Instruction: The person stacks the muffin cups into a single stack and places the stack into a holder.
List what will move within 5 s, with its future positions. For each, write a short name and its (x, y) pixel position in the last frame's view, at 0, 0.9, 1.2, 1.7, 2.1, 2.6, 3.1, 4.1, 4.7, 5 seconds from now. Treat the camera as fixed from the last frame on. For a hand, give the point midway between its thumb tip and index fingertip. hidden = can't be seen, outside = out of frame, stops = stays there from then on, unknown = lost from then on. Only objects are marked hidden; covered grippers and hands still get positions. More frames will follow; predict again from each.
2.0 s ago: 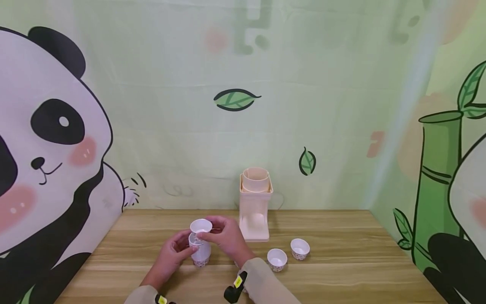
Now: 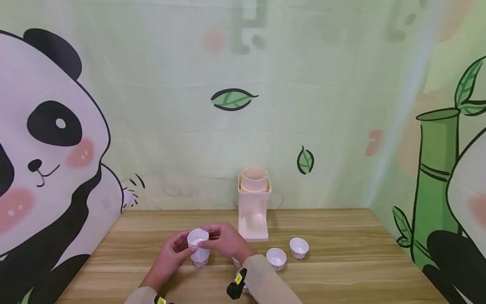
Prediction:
right hand: (200, 230) (200, 230) (203, 230) (216, 227) (227, 224) (244, 222) (263, 221) (289, 228) (292, 236) (291, 237)

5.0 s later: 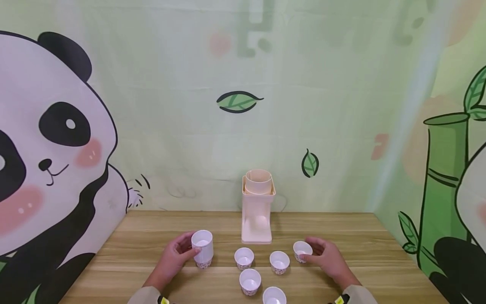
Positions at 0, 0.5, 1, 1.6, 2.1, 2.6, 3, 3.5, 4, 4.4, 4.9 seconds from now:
white patterned muffin cup: (302, 252) (302, 252) (303, 251) (301, 245) (296, 242) (288, 241) (281, 241) (272, 241) (260, 239) (251, 238) (242, 236)
right hand: (295, 240) (293, 241) (293, 242) (291, 236) (287, 233) (280, 232) (275, 231) (265, 232) (254, 231) (247, 230) (238, 227)

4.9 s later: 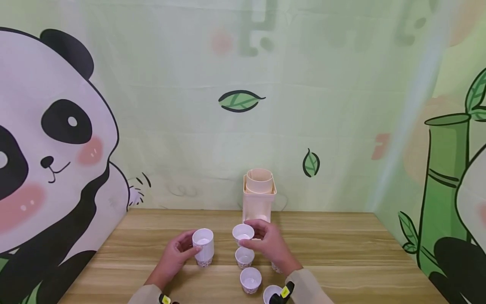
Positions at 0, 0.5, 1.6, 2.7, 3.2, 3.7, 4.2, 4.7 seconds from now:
white patterned muffin cup: (243, 235) (233, 232) (212, 227) (201, 231) (202, 235) stops
right hand: (239, 226) (230, 224) (210, 220) (201, 223) (201, 225) (203, 227) stops

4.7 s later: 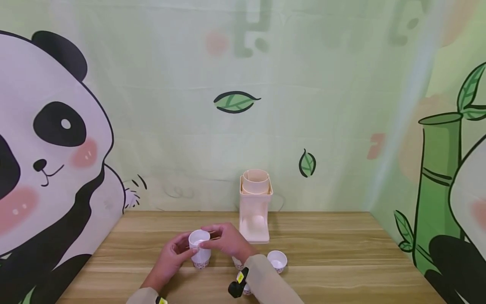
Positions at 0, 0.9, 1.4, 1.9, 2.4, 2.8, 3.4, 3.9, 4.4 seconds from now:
right hand: (201, 230) (201, 231) (208, 229) (221, 224) (235, 229) (243, 237) (252, 250) (258, 266) (263, 275)

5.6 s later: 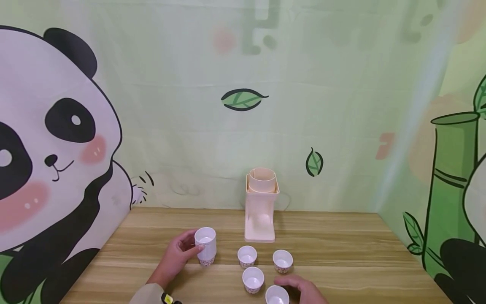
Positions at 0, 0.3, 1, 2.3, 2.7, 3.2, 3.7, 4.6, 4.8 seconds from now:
white patterned muffin cup: (277, 296) (277, 296) (274, 294) (259, 269) (253, 259) (244, 248) (238, 240) (222, 230) (218, 228)
right hand: (272, 283) (273, 283) (269, 281) (252, 257) (248, 248) (240, 237) (234, 230) (220, 221) (217, 219)

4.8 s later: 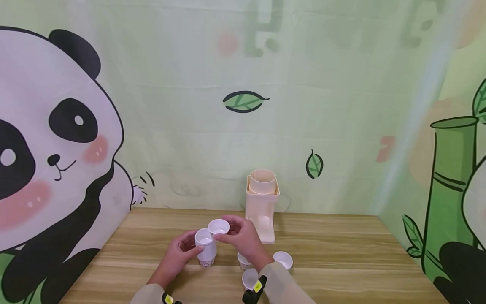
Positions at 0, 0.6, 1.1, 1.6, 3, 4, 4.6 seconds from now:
white patterned muffin cup: (219, 229) (211, 228) (207, 229) (206, 233) (205, 237) stops
right hand: (217, 220) (210, 219) (207, 220) (205, 224) (207, 227) (207, 228) (214, 228)

